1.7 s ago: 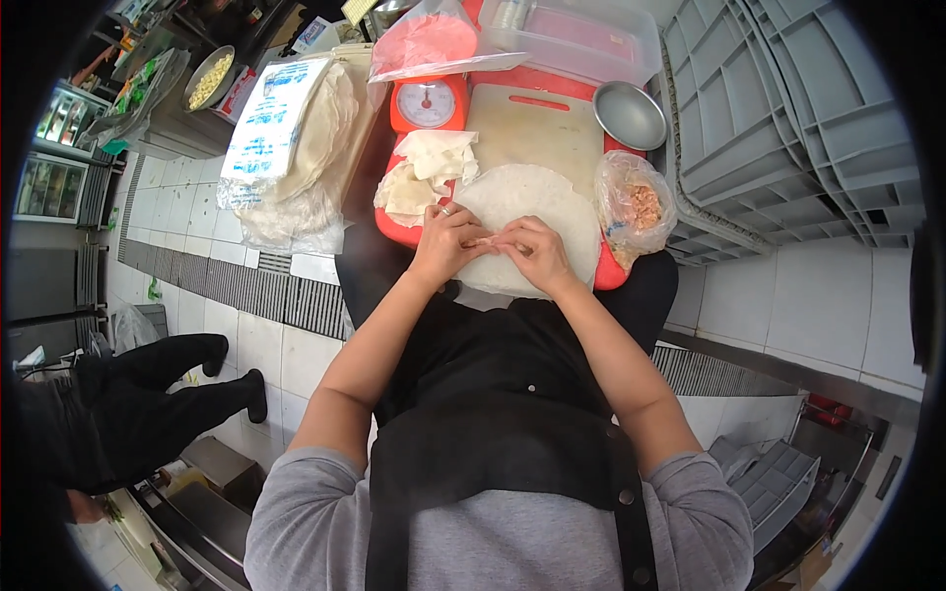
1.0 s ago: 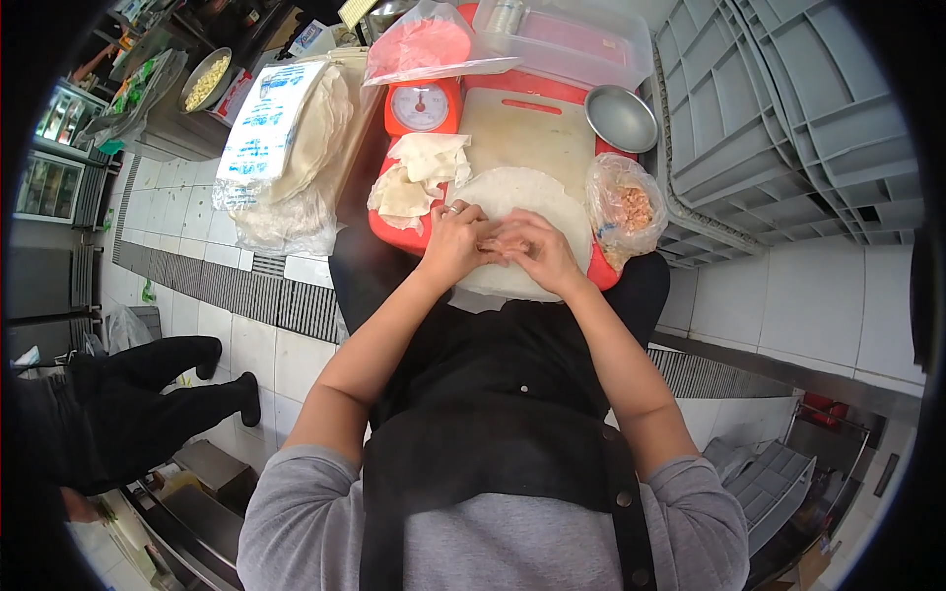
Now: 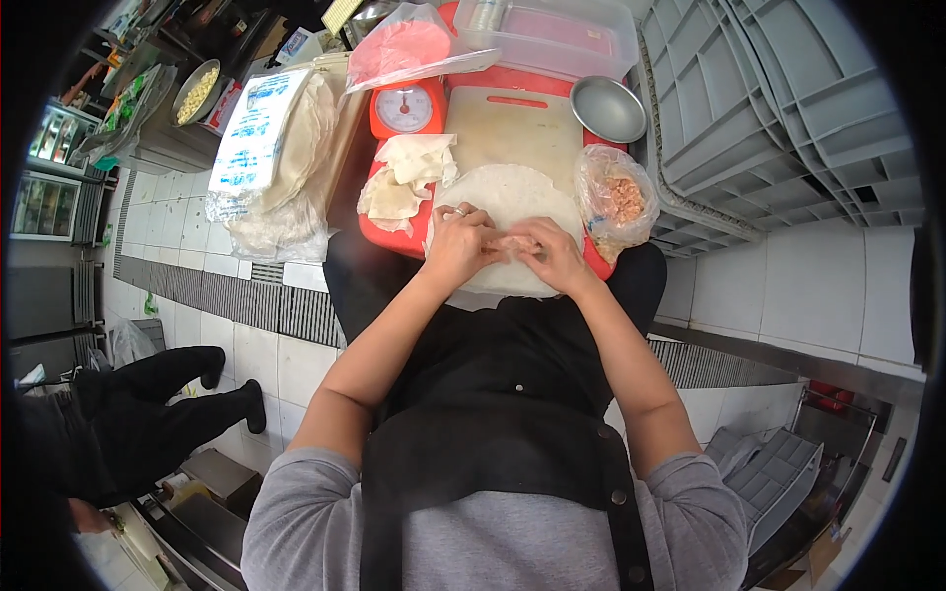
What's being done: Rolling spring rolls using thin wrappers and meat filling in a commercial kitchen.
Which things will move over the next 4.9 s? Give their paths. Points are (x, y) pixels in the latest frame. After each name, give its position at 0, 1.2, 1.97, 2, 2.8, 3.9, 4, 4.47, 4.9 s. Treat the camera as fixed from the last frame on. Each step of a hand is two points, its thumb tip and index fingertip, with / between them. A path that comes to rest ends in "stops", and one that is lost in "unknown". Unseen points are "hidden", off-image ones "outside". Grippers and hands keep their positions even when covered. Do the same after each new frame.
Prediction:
strip of pink meat filling: (500, 244) (510, 247) (523, 248) (523, 247) (532, 250) (523, 249) (523, 246) (512, 247) (496, 244)
left hand: (503, 262)/(503, 237) (522, 257)/(519, 239) (534, 262)/(535, 242) (533, 261)/(534, 242) (541, 265)/(537, 244) (535, 266)/(531, 240) (534, 266)/(528, 239) (520, 266)/(513, 230) (494, 260)/(488, 230)
right hand: (518, 253)/(515, 232) (532, 251)/(531, 239) (548, 260)/(548, 236) (548, 257)/(549, 235) (550, 254)/(551, 245) (561, 258)/(560, 248) (562, 257)/(561, 250) (549, 262)/(550, 240) (517, 260)/(515, 237)

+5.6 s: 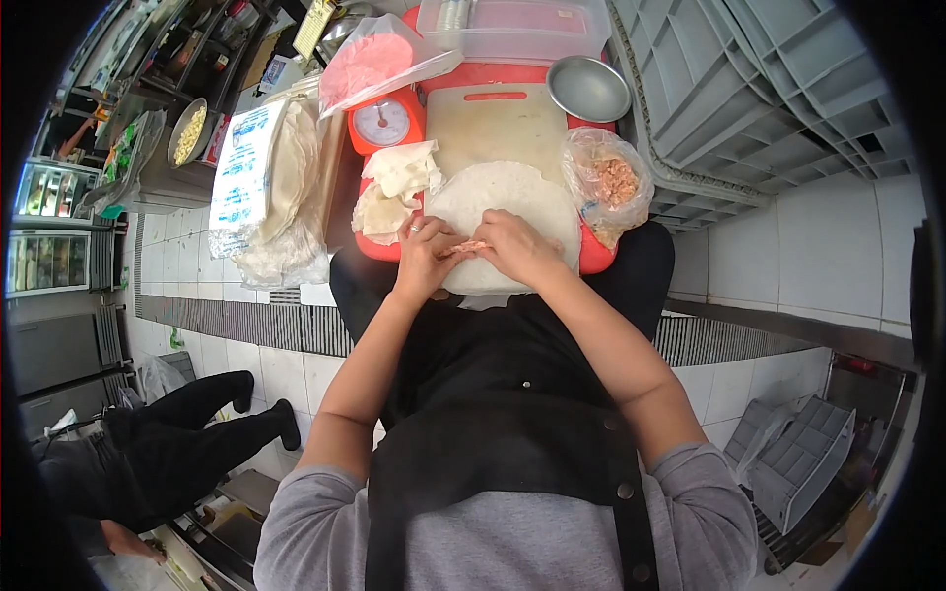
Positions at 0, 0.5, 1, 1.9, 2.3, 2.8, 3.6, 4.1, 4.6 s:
round white spring roll wrapper: (501, 207) (501, 207) (501, 207) (487, 215) (494, 206) (474, 209) (478, 216) (477, 211) (485, 202)
left hand: (471, 265)/(466, 237) (454, 267)/(453, 243) (442, 266)/(439, 233) (474, 220)/(466, 185) (468, 221)/(462, 181) (485, 238)/(490, 224) (507, 260)/(501, 232) (502, 261)/(498, 229) (473, 259)/(475, 238)
right hand: (484, 251)/(480, 235) (462, 253)/(464, 245) (477, 263)/(475, 244) (546, 224)/(535, 209) (506, 243)/(496, 223) (501, 239)/(498, 226) (494, 179)/(495, 158) (486, 169)/(488, 159) (483, 250)/(487, 236)

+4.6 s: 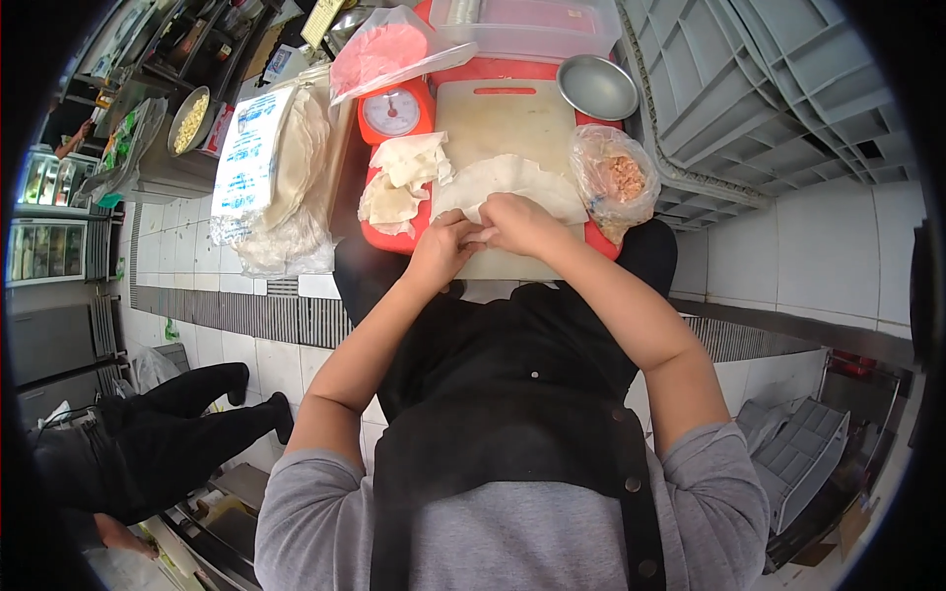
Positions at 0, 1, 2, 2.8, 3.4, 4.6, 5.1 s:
round white spring roll wrapper: (507, 188) (491, 200) (493, 202) (503, 199) (505, 204) (510, 217) (499, 214)
strip of pink meat filling: hidden (491, 230) (487, 233) (511, 230) hidden hidden hidden
left hand: (478, 250)/(481, 229) (473, 256)/(465, 222) (552, 243)/(546, 225) (492, 245)/(485, 225) (506, 222)/(495, 218) (428, 218)/(429, 216) (477, 234)/(469, 219)
right hand: (489, 242)/(494, 228) (515, 242)/(513, 221) (576, 238)/(558, 170) (554, 232)/(536, 216) (529, 211)/(526, 208) (458, 259)/(447, 230) (504, 225)/(505, 186)

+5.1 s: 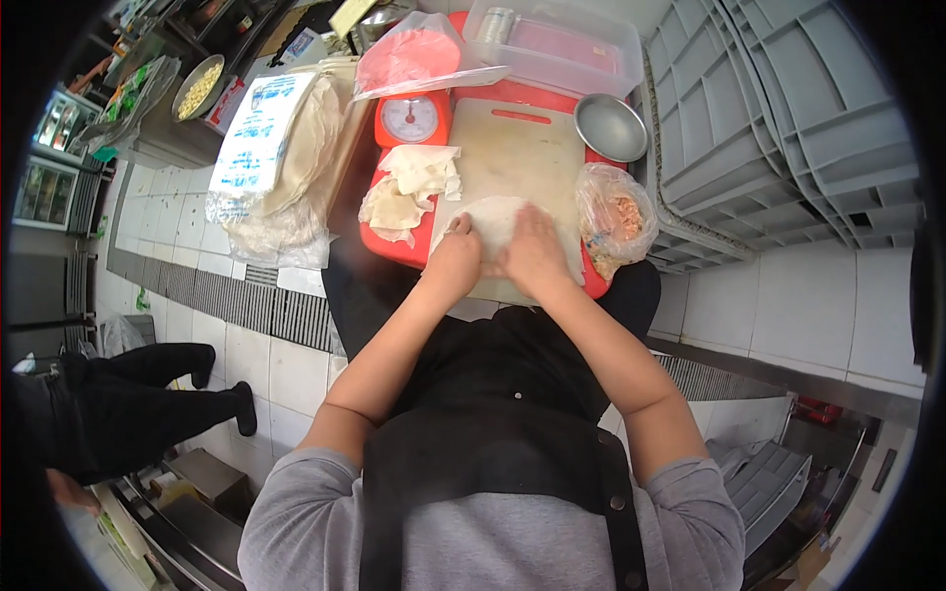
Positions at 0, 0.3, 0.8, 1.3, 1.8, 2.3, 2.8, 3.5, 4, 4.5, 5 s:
round white spring roll wrapper: (497, 236) (528, 237) (518, 240) (508, 243) (491, 238) (515, 242) (506, 241) (499, 242) (504, 241) (497, 235) (497, 234)
strip of pink meat filling: hidden hidden (507, 272) (507, 272) (507, 272) (507, 272) (505, 270) (496, 270) (508, 275) (499, 267) (490, 259)
left hand: (473, 253)/(467, 237) (453, 265)/(448, 243) (500, 245)/(509, 212) (439, 250)/(444, 222) (532, 261)/(547, 235) (483, 257)/(498, 225) (444, 259)/(445, 253) (422, 264)/(433, 243) (499, 285)/(498, 268) (494, 275)/(504, 259) (464, 270)/(470, 252)
right hand: (500, 248)/(506, 210) (482, 251)/(488, 210) (536, 252)/(547, 232) (598, 123)/(610, 123) (543, 269)/(551, 245) (555, 283)/(564, 248) (559, 274)/(563, 259) (558, 265)/(558, 242) (516, 285)/(513, 268) (517, 263)/(520, 250) (516, 268)/(516, 258)

